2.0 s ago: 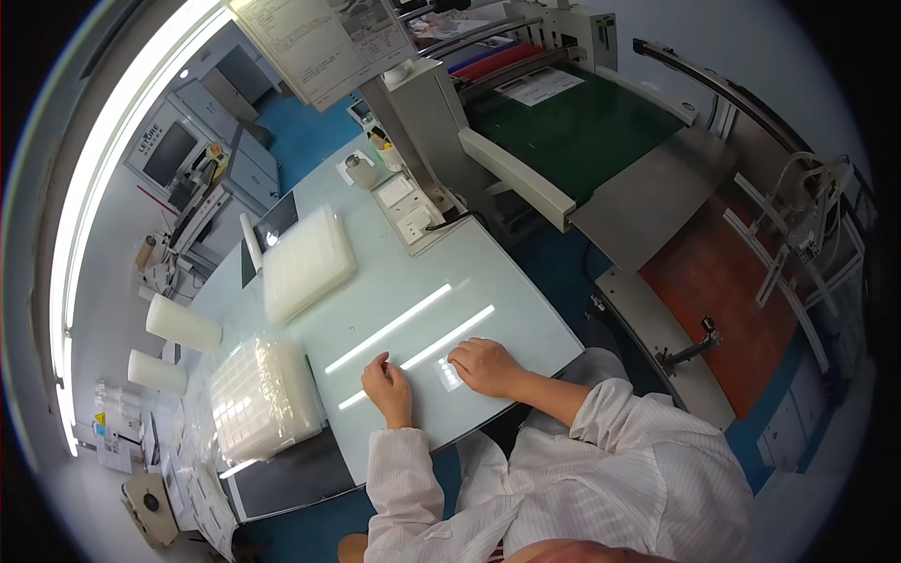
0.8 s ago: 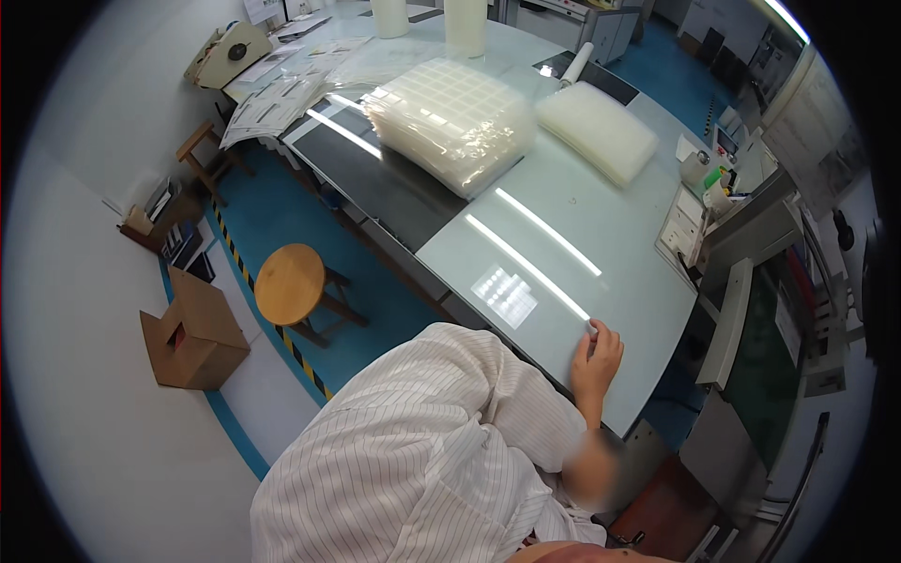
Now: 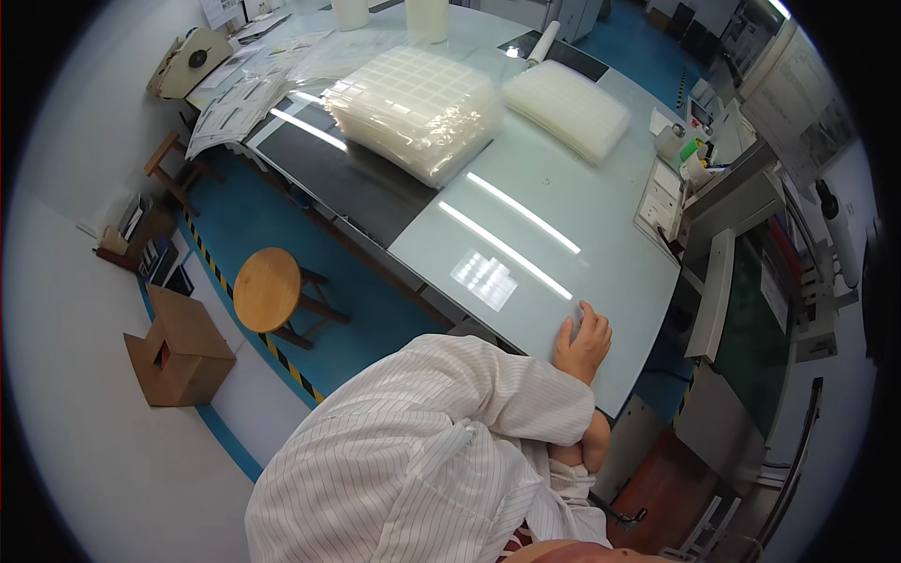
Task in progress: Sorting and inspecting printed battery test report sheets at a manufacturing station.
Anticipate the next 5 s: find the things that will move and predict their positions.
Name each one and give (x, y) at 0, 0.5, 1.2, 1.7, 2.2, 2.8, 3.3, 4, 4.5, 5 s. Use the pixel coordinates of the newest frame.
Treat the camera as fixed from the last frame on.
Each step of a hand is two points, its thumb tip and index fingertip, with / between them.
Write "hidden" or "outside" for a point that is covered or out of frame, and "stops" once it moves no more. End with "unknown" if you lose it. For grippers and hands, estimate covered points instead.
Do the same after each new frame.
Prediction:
left hand: (597, 455)/(592, 446) (590, 459)/(581, 447) (584, 459)/(568, 445) (587, 456)/(572, 442) (584, 456)/(570, 443) (587, 456)/(573, 442) (586, 455)/(582, 445) stops

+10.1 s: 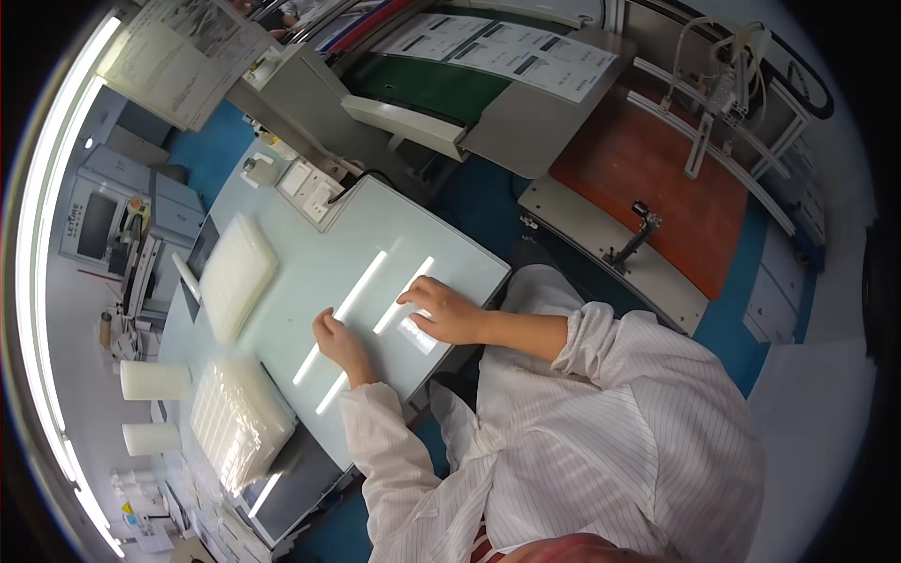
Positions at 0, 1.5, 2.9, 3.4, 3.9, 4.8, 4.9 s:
long strip of laminated printed sheets: (486, 46) (482, 53) hidden (525, 22) (187, 253) (232, 393) (232, 393)
left hand: (324, 321)/(329, 314) (349, 311)/(353, 310) (400, 162)/(454, 164) (322, 152)/(331, 132) (147, 490)/(148, 487) (276, 489)/(276, 485) (275, 449)/(276, 443)
right hand: (417, 316)/(402, 300) (597, 100)/(609, 108) unknown

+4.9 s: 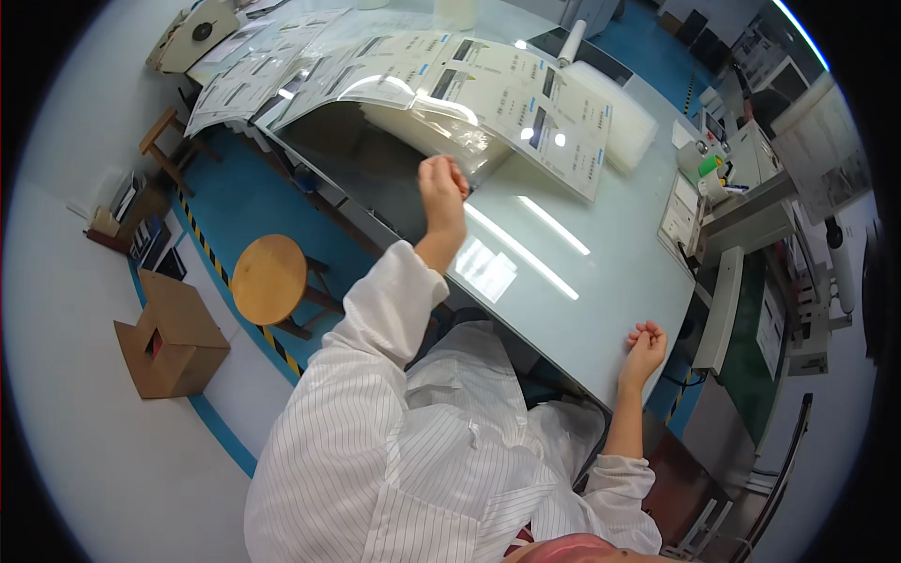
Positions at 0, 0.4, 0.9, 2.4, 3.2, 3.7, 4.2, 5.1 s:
laminated printed label sheet: (770, 331) (770, 331) (770, 331) (756, 380) (753, 288) (601, 316) stops
left hand: (445, 158)/(451, 159) (581, 251)/(586, 249) (576, 249)/(589, 233) (577, 252)/(593, 233) (584, 235)/(594, 232) (527, 231)/(527, 244) (525, 268)/(513, 273) (516, 254)/(501, 256)
right hand: (646, 331)/(647, 323) (649, 340)/(658, 331) (718, 408)/(725, 409) (735, 410)/(732, 412) (781, 405)/(805, 350) (637, 427)/(636, 424) (644, 417)/(645, 411) (617, 426)/(611, 423)

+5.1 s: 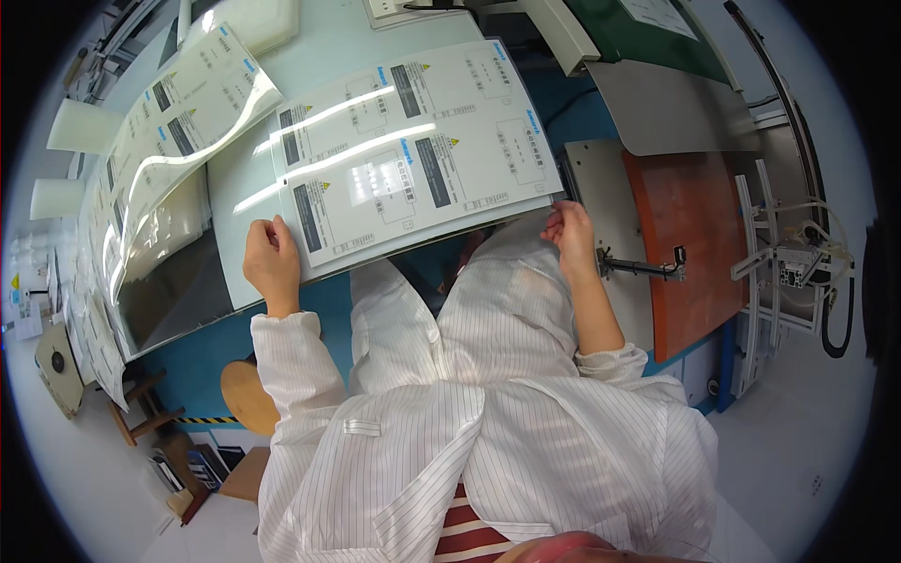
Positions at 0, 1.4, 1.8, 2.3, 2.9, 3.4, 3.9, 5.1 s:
laminated printed label sheet: (655, 14) (655, 14) (692, 63) (692, 93) (680, 104) (450, 81) (394, 158) (408, 142)
left hand: (279, 218)/(276, 233) (272, 219)/(270, 234) (271, 220)/(272, 234) (273, 219)/(273, 233) (277, 218)/(277, 229) (253, 213)/(275, 210) (285, 177)/(286, 169) (277, 171)/(258, 157)
right hand: (560, 203)/(551, 206) (683, 147)/(686, 143) (683, 101)/(709, 105) (668, 119)/(692, 116) (657, 153)/(663, 137) (595, 196)/(563, 164) (540, 203)/(511, 185) (567, 265)/(572, 248)

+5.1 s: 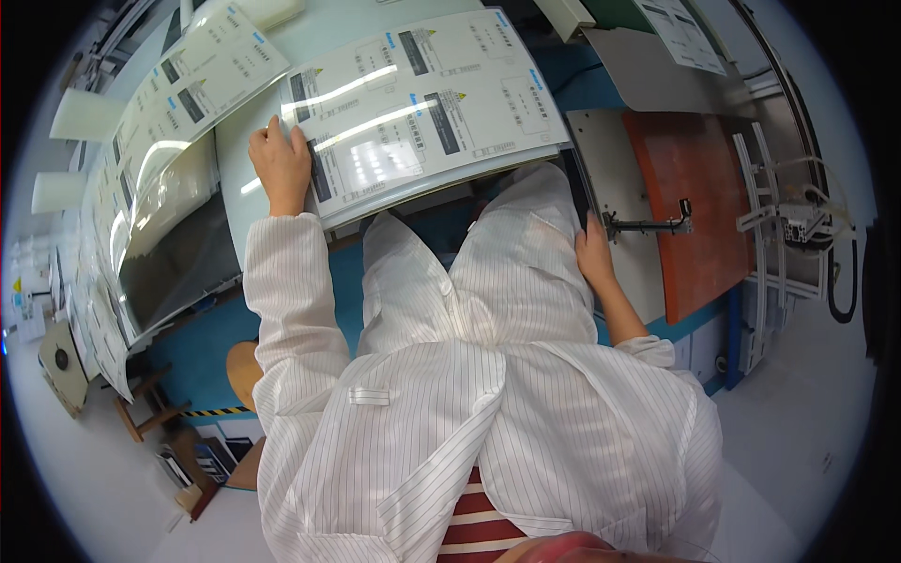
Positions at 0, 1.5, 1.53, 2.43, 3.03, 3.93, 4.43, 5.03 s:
laminated printed label sheet: (422, 110) (394, 147) (394, 147) (394, 147) hidden hidden hidden hidden
laminated printed label sheet: (681, 31) (681, 31) (681, 31) (462, 51) (417, 109) (422, 111) stops
left hand: (294, 129)/(275, 117) (267, 151)/(257, 139) (266, 149)/(256, 138) (276, 105)/(335, 100) (309, 144)/(292, 138) (301, 155)/(283, 140) (282, 160)/(274, 151) (280, 164)/(269, 157)
right hand: (581, 231)/(586, 215) (632, 168)/(631, 169) (659, 141)/(656, 134) (616, 138)/(589, 118) (563, 145)/(536, 128) (564, 149)/(538, 132) (658, 69)/(666, 57) (672, 55)/(684, 51)

